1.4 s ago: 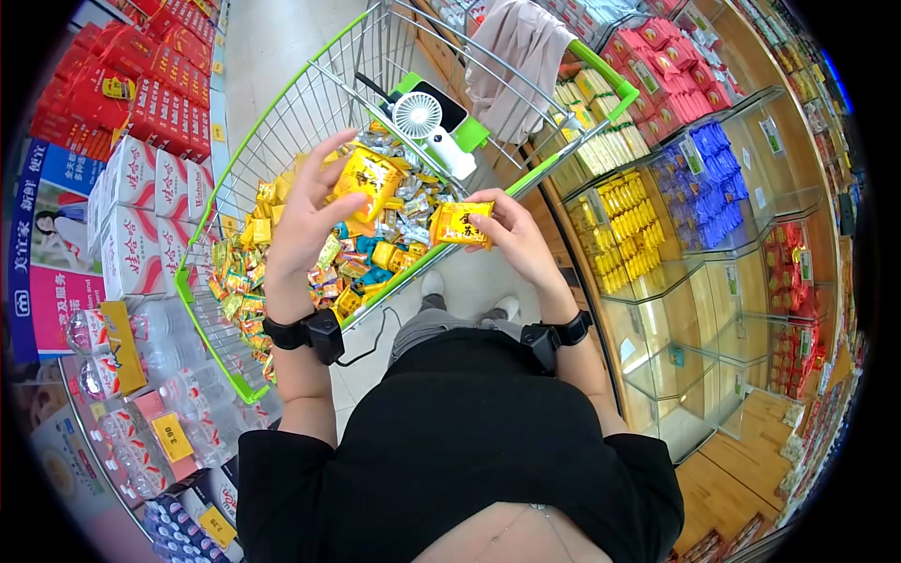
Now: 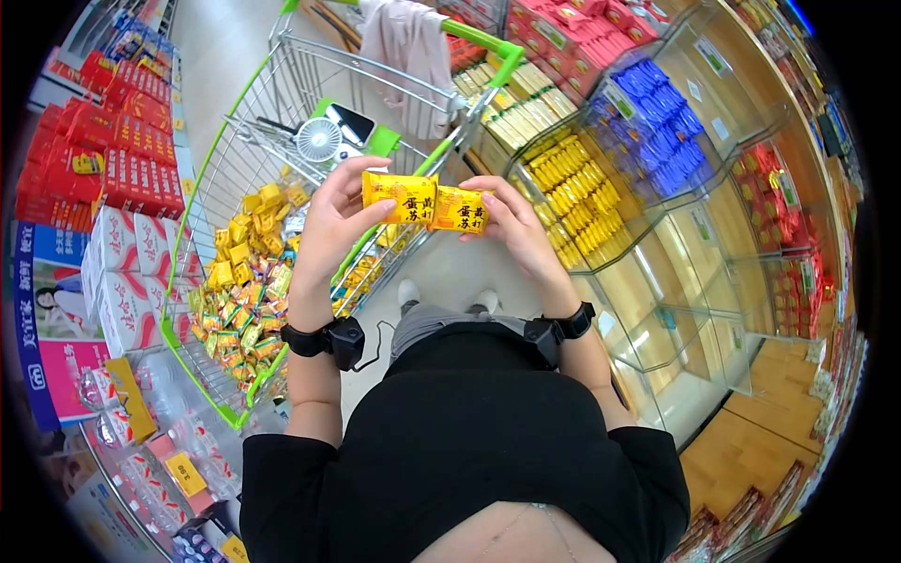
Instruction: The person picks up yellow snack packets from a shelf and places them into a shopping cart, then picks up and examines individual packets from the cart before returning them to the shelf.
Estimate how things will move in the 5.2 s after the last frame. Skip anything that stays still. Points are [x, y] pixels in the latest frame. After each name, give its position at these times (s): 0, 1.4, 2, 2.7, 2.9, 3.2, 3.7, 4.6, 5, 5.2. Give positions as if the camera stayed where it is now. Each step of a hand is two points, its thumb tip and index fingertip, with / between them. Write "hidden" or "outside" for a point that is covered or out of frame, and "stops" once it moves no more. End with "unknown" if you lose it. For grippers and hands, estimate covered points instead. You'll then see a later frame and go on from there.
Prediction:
yellow snack packet: [400, 198] [670, 196] [638, 184] [595, 211] [593, 210] hidden hidden hidden hidden hidden
yellow snack packet: [459, 210] [678, 188] [644, 180] [598, 207] [597, 207] hidden hidden hidden hidden hidden
left hand: [392, 203]/[387, 161] [664, 197]/[671, 173] [630, 182]/[640, 170] [588, 214]/[578, 217] [591, 222]/[585, 223] [595, 223]/[586, 222] [592, 224]/[585, 223] stops
right hand: [486, 192]/[466, 184] [669, 206]/[696, 183] [643, 194]/[656, 185] [606, 223]/[614, 213] [604, 223]/[612, 212] [602, 218]/[611, 208] [601, 215]/[613, 204] [593, 221]/[604, 211] [600, 220]/[603, 224] [597, 219]/[597, 224]

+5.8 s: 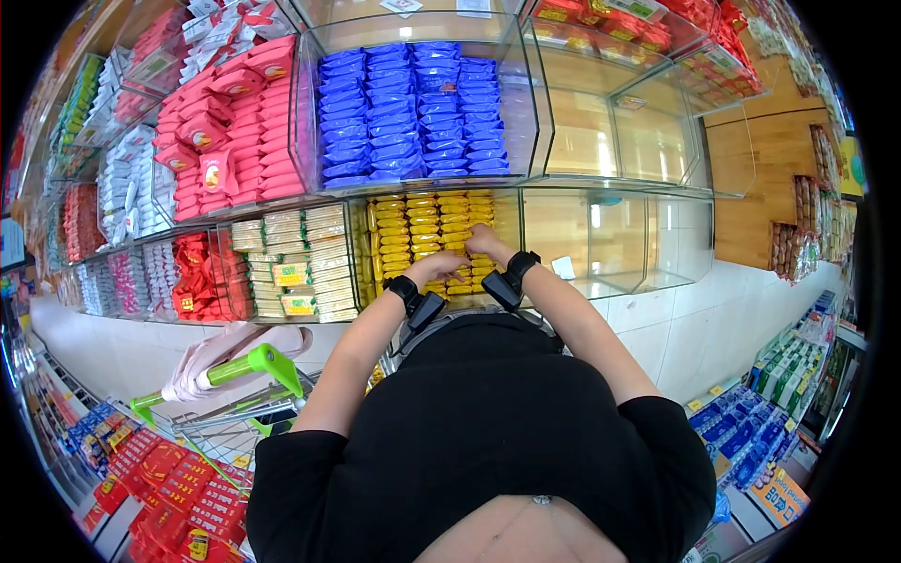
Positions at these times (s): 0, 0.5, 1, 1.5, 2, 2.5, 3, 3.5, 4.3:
left hand: [470, 259]/[461, 257] [468, 258]/[461, 256] [466, 257]/[462, 257] [455, 261]/[456, 257] [441, 303]/[447, 291] [433, 369]/[439, 353] [429, 422]/[430, 407] [405, 469]/[402, 454] [342, 517]/[343, 517]
right hand: [468, 241]/[471, 238] [468, 241]/[470, 241] [468, 245]/[475, 241] [469, 245]/[472, 229] [475, 289]/[466, 276] [454, 358]/[442, 348] [444, 418]/[433, 412] [407, 456]/[397, 451] [387, 507]/[382, 508]

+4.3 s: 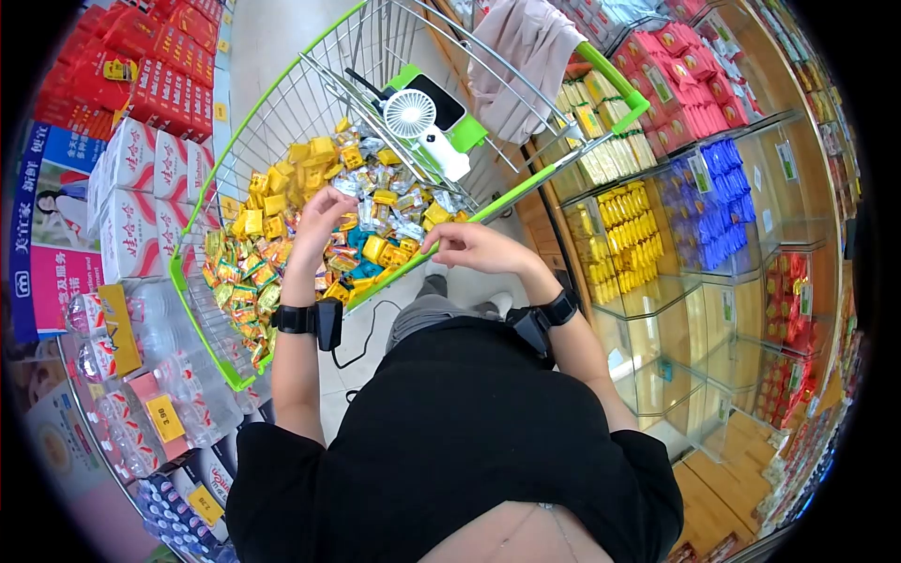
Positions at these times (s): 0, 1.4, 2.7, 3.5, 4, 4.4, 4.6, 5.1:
yellow snack packet: hidden hidden [368, 214] [360, 186] [393, 184] [394, 191] stops
left hand: [350, 197]/[346, 200] [390, 256]/[391, 261] [356, 208]/[367, 215] [315, 191]/[346, 189] [356, 237]/[385, 205] [330, 199]/[336, 195] [329, 201]/[332, 199] [352, 217]/[352, 215]
right hand: [439, 256]/[426, 250] [379, 217]/[376, 214] [388, 214]/[386, 210] [389, 209]/[384, 194] [399, 194]/[400, 172] [398, 194]/[399, 176] stops

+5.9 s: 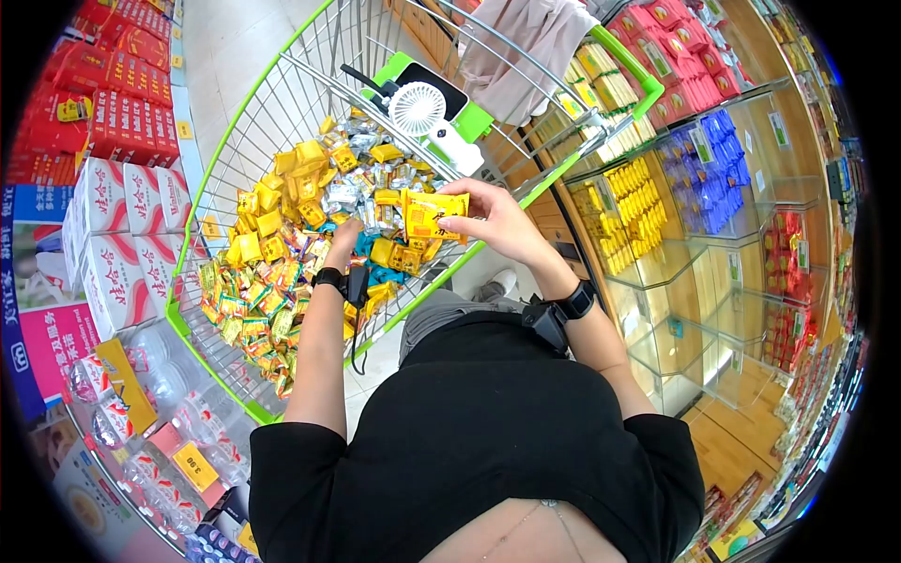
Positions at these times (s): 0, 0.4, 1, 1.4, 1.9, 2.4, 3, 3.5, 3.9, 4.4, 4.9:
yellow snack packet: [435, 215] [446, 215] [479, 211] [515, 203] [560, 217] [620, 261] [668, 282] [712, 276] [736, 272] [738, 248] [680, 235]
yellow snack packet: [342, 220] [304, 190] [345, 142] [619, 228] [712, 293] [752, 345] [759, 365] [780, 344] [791, 312] [791, 274] [722, 245]
left hand: [361, 217]/[358, 216] [294, 188]/[293, 180] [292, 164]/[292, 133] [446, 193]/[418, 124] [522, 224]/[503, 145] [600, 270]/[607, 220] [654, 301]/[670, 268] [696, 291]/[708, 278] [730, 268]/[742, 257] [729, 247]/[742, 235] [671, 234]/[679, 225]
right hand: [443, 219]/[439, 196] [457, 222]/[451, 197] [489, 215]/[483, 192] [530, 202]/[519, 183] [594, 206]/[565, 186] [643, 245]/[623, 227] [673, 304]/[670, 275] [696, 302]/[704, 277] [723, 282]/[732, 268] [730, 258]/[741, 248] [676, 245]/[683, 238]

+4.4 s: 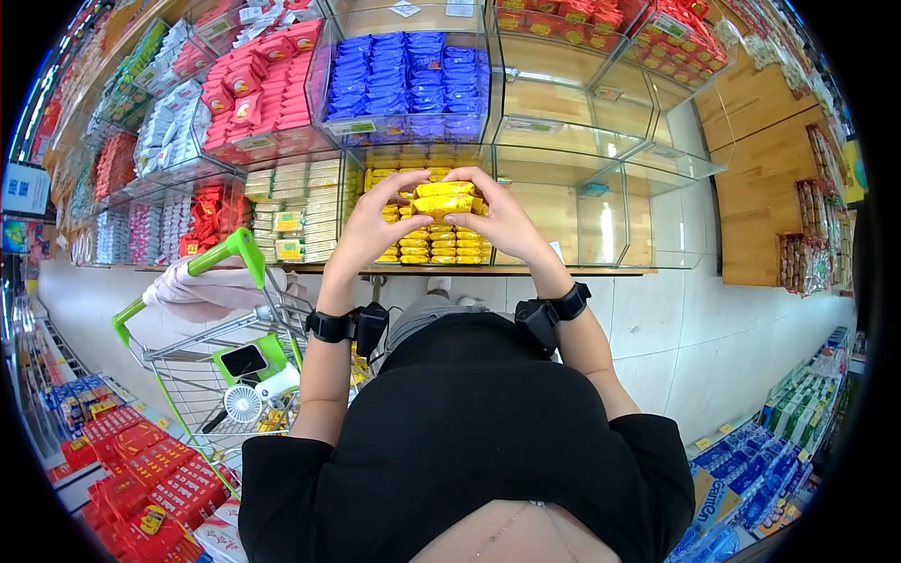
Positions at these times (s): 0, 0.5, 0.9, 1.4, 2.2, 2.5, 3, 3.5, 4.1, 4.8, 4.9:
yellow snack packet: [445, 189] [444, 202] [444, 228] hidden hidden hidden hidden hidden hidden hidden hidden
yellow snack packet: [443, 205] [443, 210] [443, 233] hidden hidden hidden hidden hidden hidden hidden hidden
left hand: [429, 215]/[429, 172] [434, 219]/[434, 195] [439, 238]/[440, 219] [429, 249]/[439, 240] [451, 242]/[450, 234] [451, 239]/[450, 238] [449, 239]/[451, 241] [451, 237]/[453, 243] [452, 236]/[454, 243] [451, 227]/[456, 233] [450, 218]/[456, 223]
right hand: [450, 214]/[451, 179] [452, 214]/[453, 195] [456, 237]/[458, 220] [462, 232]/[462, 219] [454, 227]/[454, 206] [457, 223]/[456, 213] [460, 226]/[462, 223] [458, 230]/[462, 227] [457, 207]/[461, 213] [456, 208]/[460, 215] [453, 200]/[459, 205]

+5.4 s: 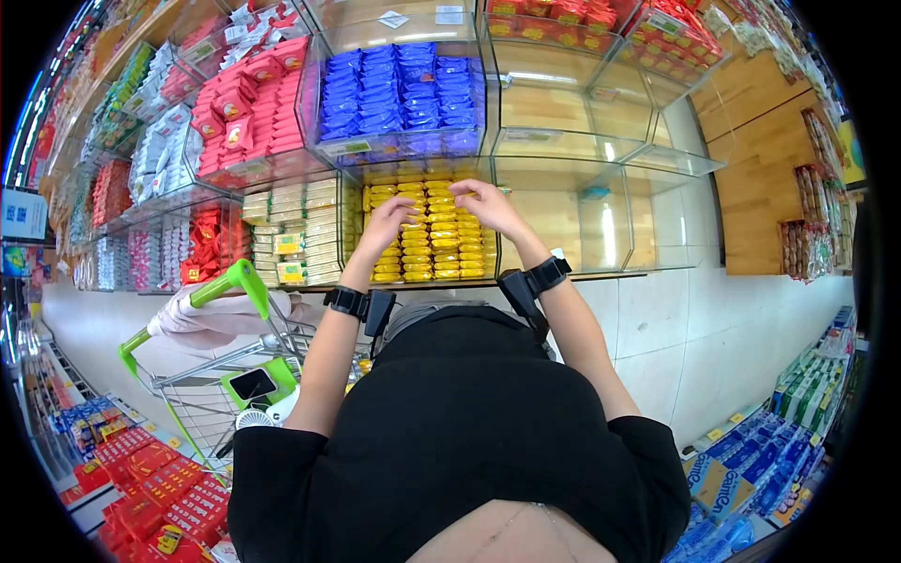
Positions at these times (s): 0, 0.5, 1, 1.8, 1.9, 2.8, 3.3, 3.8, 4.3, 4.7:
left hand: [404, 205]/[415, 200] [410, 262]/[420, 251] [391, 344]/[395, 332] [349, 440]/[347, 427] [340, 455]/[338, 441] [304, 479]/[304, 472] [310, 470]/[304, 467] [304, 464]/[301, 461] [306, 463]/[307, 456] [314, 488]/[319, 479]
right hand: [458, 197]/[452, 185] [471, 247]/[459, 235] [439, 328]/[425, 318] [366, 429]/[356, 425] [356, 445]/[346, 440] [319, 492]/[314, 489] [311, 498]/[308, 493] unknown

